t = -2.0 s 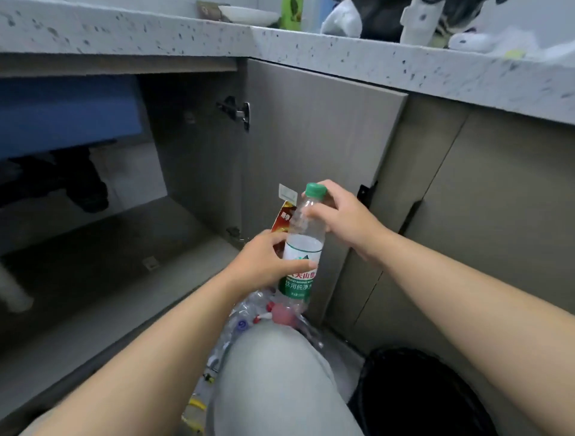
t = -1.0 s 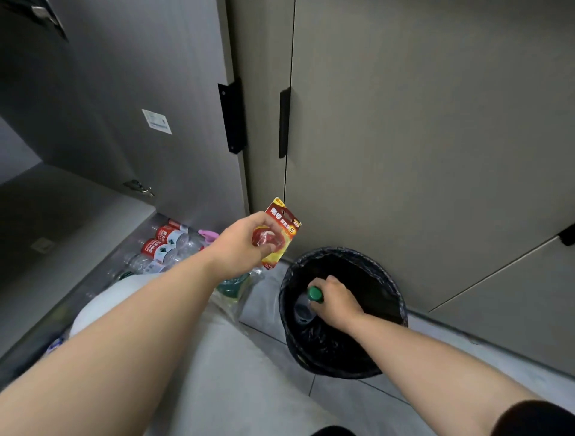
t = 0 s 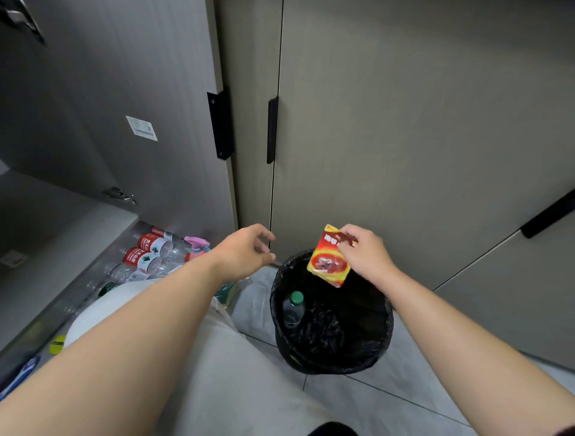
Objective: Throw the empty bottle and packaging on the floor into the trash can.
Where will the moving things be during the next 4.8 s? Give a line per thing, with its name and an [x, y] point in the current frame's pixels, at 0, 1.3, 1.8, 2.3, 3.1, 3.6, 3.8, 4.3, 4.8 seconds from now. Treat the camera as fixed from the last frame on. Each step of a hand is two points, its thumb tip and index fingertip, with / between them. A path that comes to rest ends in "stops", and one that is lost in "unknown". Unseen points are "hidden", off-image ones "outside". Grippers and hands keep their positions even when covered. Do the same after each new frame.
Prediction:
red and yellow packaging card: [332, 256] [318, 315] stops
clear bottle with blue label: hidden [96, 319] [96, 319] [88, 324] [44, 334] [26, 329] [5, 293] [123, 224] [242, 248]
clear bottle with dark green label: [108, 289] [108, 289] [108, 289] [108, 289] [107, 298] [102, 308] [86, 286] [193, 224] [329, 271]
left hand: [274, 256]/[275, 243] [64, 289]/[69, 282] [30, 331]/[38, 337] [47, 339]/[50, 343] [61, 321]/[61, 325] [43, 313]/[41, 313] [11, 266]/[24, 281] [142, 211]/[147, 217] [263, 235]/[254, 253]
right hand: [341, 244]/[336, 246] [168, 248]/[153, 253] [96, 314]/[109, 303] [83, 338]/[104, 329] [104, 315]/[112, 284] [89, 324]/[115, 293] [75, 297]/[93, 295] [180, 223]/[196, 223] [344, 264]/[340, 253]

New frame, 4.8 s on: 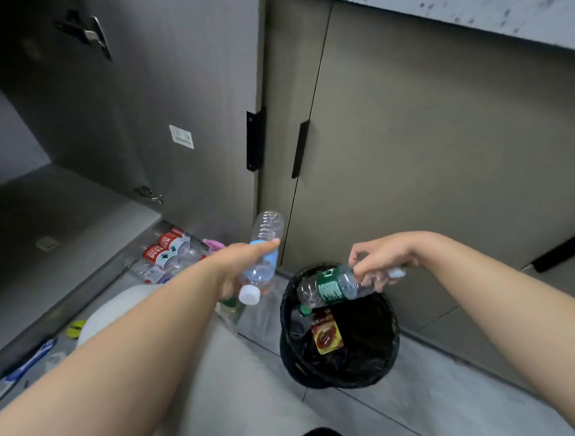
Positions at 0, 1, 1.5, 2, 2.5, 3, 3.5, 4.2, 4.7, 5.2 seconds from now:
clear bottle with blue label: [262, 254] [271, 263] [277, 263] [327, 288] [344, 351] [334, 350] [323, 350] stops
clear bottle with dark green label: [341, 285] [304, 340] stops
clear bottle with white and orange label: [149, 272] [149, 272] [149, 272] [149, 272] [149, 272] [149, 272] [149, 272] [149, 272] [141, 283] [107, 289]
left hand: [282, 244]/[271, 260] [283, 266]/[275, 266] [291, 271]/[282, 271] [279, 266]/[271, 274] [278, 272]/[271, 278] [266, 271]/[271, 273] [199, 233]/[202, 236] [84, 297]/[74, 308] [105, 300]/[107, 305] [113, 287]/[109, 289]
right hand: [356, 279]/[353, 269] [294, 336]/[298, 332] [299, 259]/[286, 276] [328, 296]/[333, 287] [343, 353]/[358, 351] [313, 362]/[320, 350] [286, 299]/[297, 306] [148, 277]/[159, 265] [124, 284]/[144, 284] [141, 263]/[157, 262]

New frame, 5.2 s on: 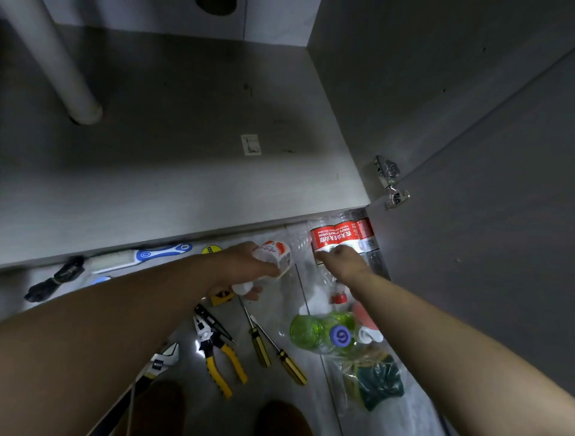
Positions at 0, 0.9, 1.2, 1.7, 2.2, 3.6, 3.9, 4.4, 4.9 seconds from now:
clear bottle with white and orange label: [270, 259] [273, 250] [366, 280] outside outside outside outside outside outside
red-label water bottle: [327, 245] [337, 253] [437, 288] outside outside outside stops
left hand: [280, 274]/[269, 259] [279, 268]/[268, 252] [400, 335]/[359, 279] outside outside outside outside outside outside
right hand: [316, 253]/[327, 260] [339, 259]/[352, 265] [477, 315]/[462, 329] unknown

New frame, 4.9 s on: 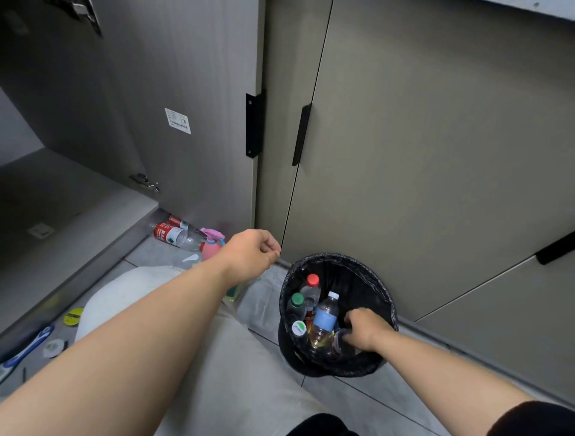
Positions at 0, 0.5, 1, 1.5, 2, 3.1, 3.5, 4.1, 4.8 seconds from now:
clear bottle with white and orange label: [344, 342] hidden hidden hidden hidden hidden hidden [349, 328] [349, 328]
red-label water bottle: [174, 236] [174, 236] [174, 236] [171, 243] [126, 255] [119, 277] [112, 259] [181, 215] [292, 247]
red-label bottle with landscape picture: [182, 225] [182, 225] [182, 225] [182, 225] [182, 225] [164, 250] [152, 236] [233, 216] [344, 319]
left hand: [275, 252]/[278, 256] [165, 221]/[168, 223] [98, 263]/[101, 270] [123, 278]/[123, 279] [132, 256]/[127, 256] [125, 283]/[111, 279] [114, 257]/[104, 260] [195, 224]/[175, 219] [294, 264]/[280, 253]
right hand: [344, 334]/[348, 326] [234, 233]/[223, 234] [168, 245]/[171, 235] [159, 258]/[176, 246] [119, 253]/[134, 266] [164, 261]/[174, 245] [147, 242]/[167, 228] [242, 230]/[250, 212] [351, 303]/[351, 298]

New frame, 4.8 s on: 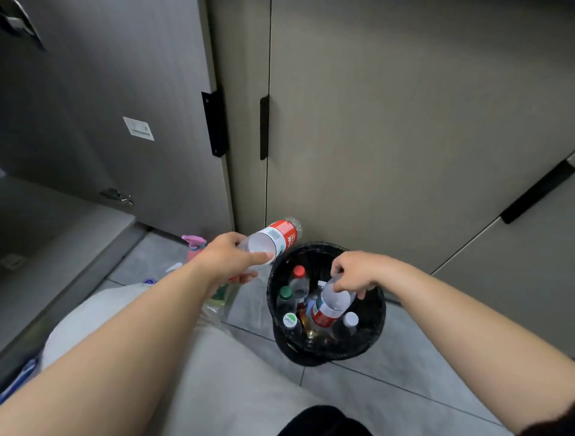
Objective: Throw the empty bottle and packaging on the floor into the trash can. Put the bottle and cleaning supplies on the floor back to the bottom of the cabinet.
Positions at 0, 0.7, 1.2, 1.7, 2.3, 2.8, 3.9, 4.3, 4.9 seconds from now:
red-label water bottle: [271, 241] [272, 241] [283, 243] [290, 242] [320, 291] [312, 309] hidden hidden hidden
red-label bottle with landscape picture: [331, 304] [324, 329] [331, 333] [341, 329] [341, 329] [341, 329] hidden hidden hidden
pink spray bottle: [195, 248] [195, 248] [195, 248] [195, 248] [195, 248] [195, 248] [195, 257] [162, 242] [139, 236]
green bottle with purple cap: [149, 297] [149, 297] [149, 297] [149, 297] [149, 297] [149, 297] [149, 289] [149, 285] [144, 290]
left hand: [273, 256]/[258, 248] [273, 254]/[259, 242] [279, 257]/[269, 240] [284, 251]/[271, 240] [269, 245]/[269, 248] [246, 241]/[251, 246] [144, 288]/[155, 283] [140, 286]/[148, 280] [144, 288]/[144, 281]
right hand: [336, 287]/[335, 283] [323, 330]/[326, 331] [335, 330]/[332, 315] [310, 269]/[321, 240] [315, 271]/[332, 265] [316, 288]/[330, 277] [193, 246]/[193, 237] [151, 220]/[160, 220] [132, 222]/[135, 212]

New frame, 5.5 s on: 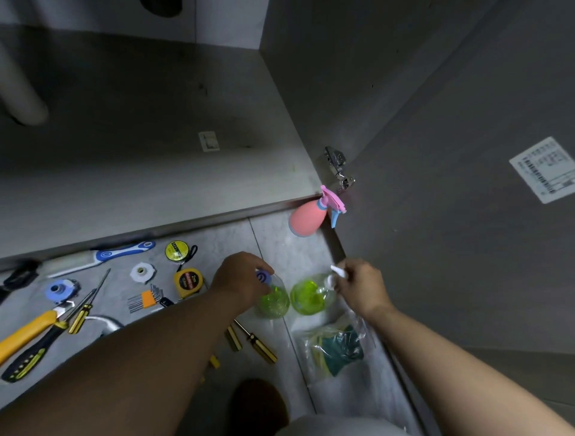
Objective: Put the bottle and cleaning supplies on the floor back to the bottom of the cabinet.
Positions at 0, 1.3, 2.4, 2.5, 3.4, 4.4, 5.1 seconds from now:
green soap bottle with white pump: [313, 294] [322, 247] stops
green bottle with purple cap: [270, 295] [310, 288] [333, 274] stops
plastic bag of green sponges: [336, 350] [336, 350] [338, 346] [337, 345] [306, 291] [278, 239] [282, 226]
left hand: [272, 288]/[270, 271] [312, 274]/[309, 267] [299, 302]/[303, 302] [305, 308]/[308, 309] [335, 298]/[299, 279] [271, 227]/[269, 227] [278, 234]/[273, 232]
right hand: [336, 276]/[337, 279] [298, 295]/[315, 271] [356, 346]/[370, 370] [348, 343]/[349, 380] [314, 293]/[298, 283] [296, 243]/[292, 249] [290, 240]/[289, 251]

